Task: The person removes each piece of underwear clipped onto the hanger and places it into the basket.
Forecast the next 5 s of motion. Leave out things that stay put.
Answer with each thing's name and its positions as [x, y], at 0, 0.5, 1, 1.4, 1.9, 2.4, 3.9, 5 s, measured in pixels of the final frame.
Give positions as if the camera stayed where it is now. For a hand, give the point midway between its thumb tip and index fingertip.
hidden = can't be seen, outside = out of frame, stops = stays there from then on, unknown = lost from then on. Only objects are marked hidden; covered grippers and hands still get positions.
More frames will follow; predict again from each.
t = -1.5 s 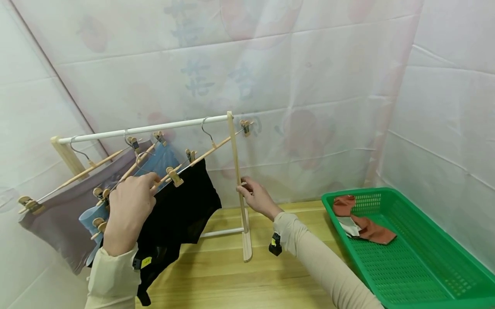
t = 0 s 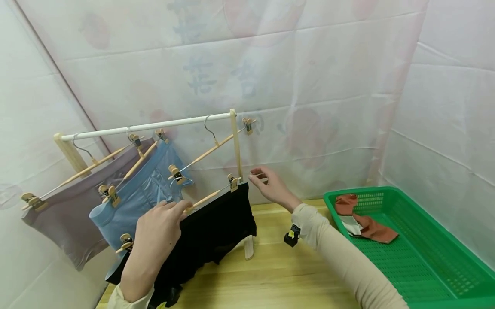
black underwear: [205, 239] [224, 229] [243, 227] [258, 228] [259, 230] [260, 233] [247, 258] [251, 260]
wooden clip hanger: [188, 209] [214, 201] [237, 197] [252, 196] [255, 198] [255, 200] [257, 202] [266, 207]
left hand: [188, 215] [214, 205] [240, 200] [252, 198] [255, 200] [254, 201] [257, 204] [265, 210]
right hand: [252, 175] [265, 172] [285, 184] [303, 188] [309, 192] [308, 196] [298, 191] [280, 213]

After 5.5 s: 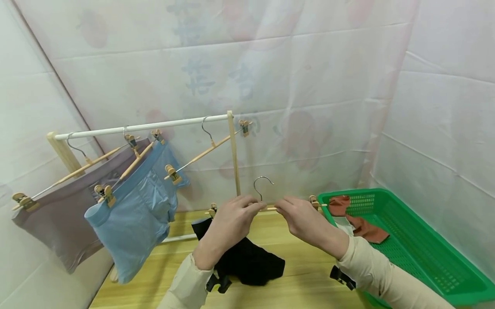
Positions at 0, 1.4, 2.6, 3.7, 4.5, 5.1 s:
black underwear: [247, 260] [241, 252] [249, 250] stops
wooden clip hanger: [264, 209] [270, 205] [271, 203] [261, 206] [257, 208] [243, 208]
left hand: [266, 210] [227, 206] [229, 200] [263, 211] [258, 213] [246, 212]
right hand: [279, 213] [287, 209] [287, 207] [276, 211] [271, 212] [264, 225]

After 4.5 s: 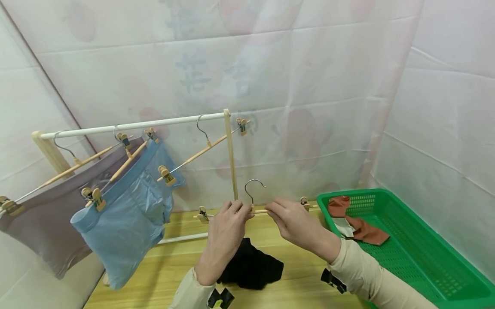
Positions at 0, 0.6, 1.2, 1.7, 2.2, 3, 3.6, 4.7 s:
black underwear: [251, 266] [251, 266] [251, 266] [251, 266] [236, 270] [234, 268] [246, 272] [284, 225]
wooden clip hanger: [254, 211] [240, 211] [215, 216] [196, 219] [187, 222] [188, 226] [188, 226] [200, 225]
left hand: [256, 216] [243, 215] [215, 220] [197, 224] [187, 227] [188, 232] [187, 232] [202, 230]
right hand: [269, 215] [262, 229] [254, 251] [248, 252] [240, 253] [238, 268] [241, 248] [296, 201]

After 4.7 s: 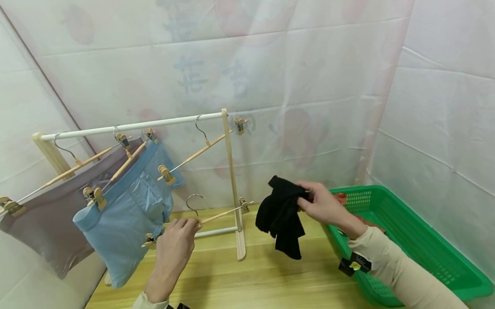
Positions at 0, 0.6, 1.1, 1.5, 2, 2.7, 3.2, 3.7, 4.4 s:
black underwear: [281, 215] [330, 192] [364, 192] [385, 201] [402, 221] [400, 243] [392, 255] [388, 258] [399, 268]
wooden clip hanger: [200, 223] [209, 224] [218, 225] [222, 225] stops
left hand: [202, 227] [210, 230] [219, 231] [225, 230] stops
right hand: [294, 198] [351, 172] [393, 176] [411, 185] [429, 206] [433, 231] [427, 255] [429, 257] unknown

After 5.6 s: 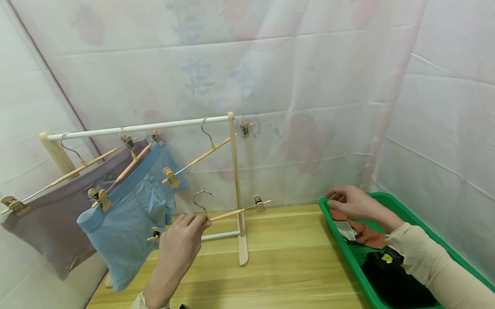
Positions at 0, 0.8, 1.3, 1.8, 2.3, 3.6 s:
wooden clip hanger: [210, 220] [190, 216] [180, 206] [173, 194] [161, 183] [160, 153]
left hand: [210, 225] [189, 221] [180, 212] [173, 197] [159, 186] [159, 155]
right hand: [330, 204] [276, 197] [249, 186] [235, 175] [234, 179] [234, 179]

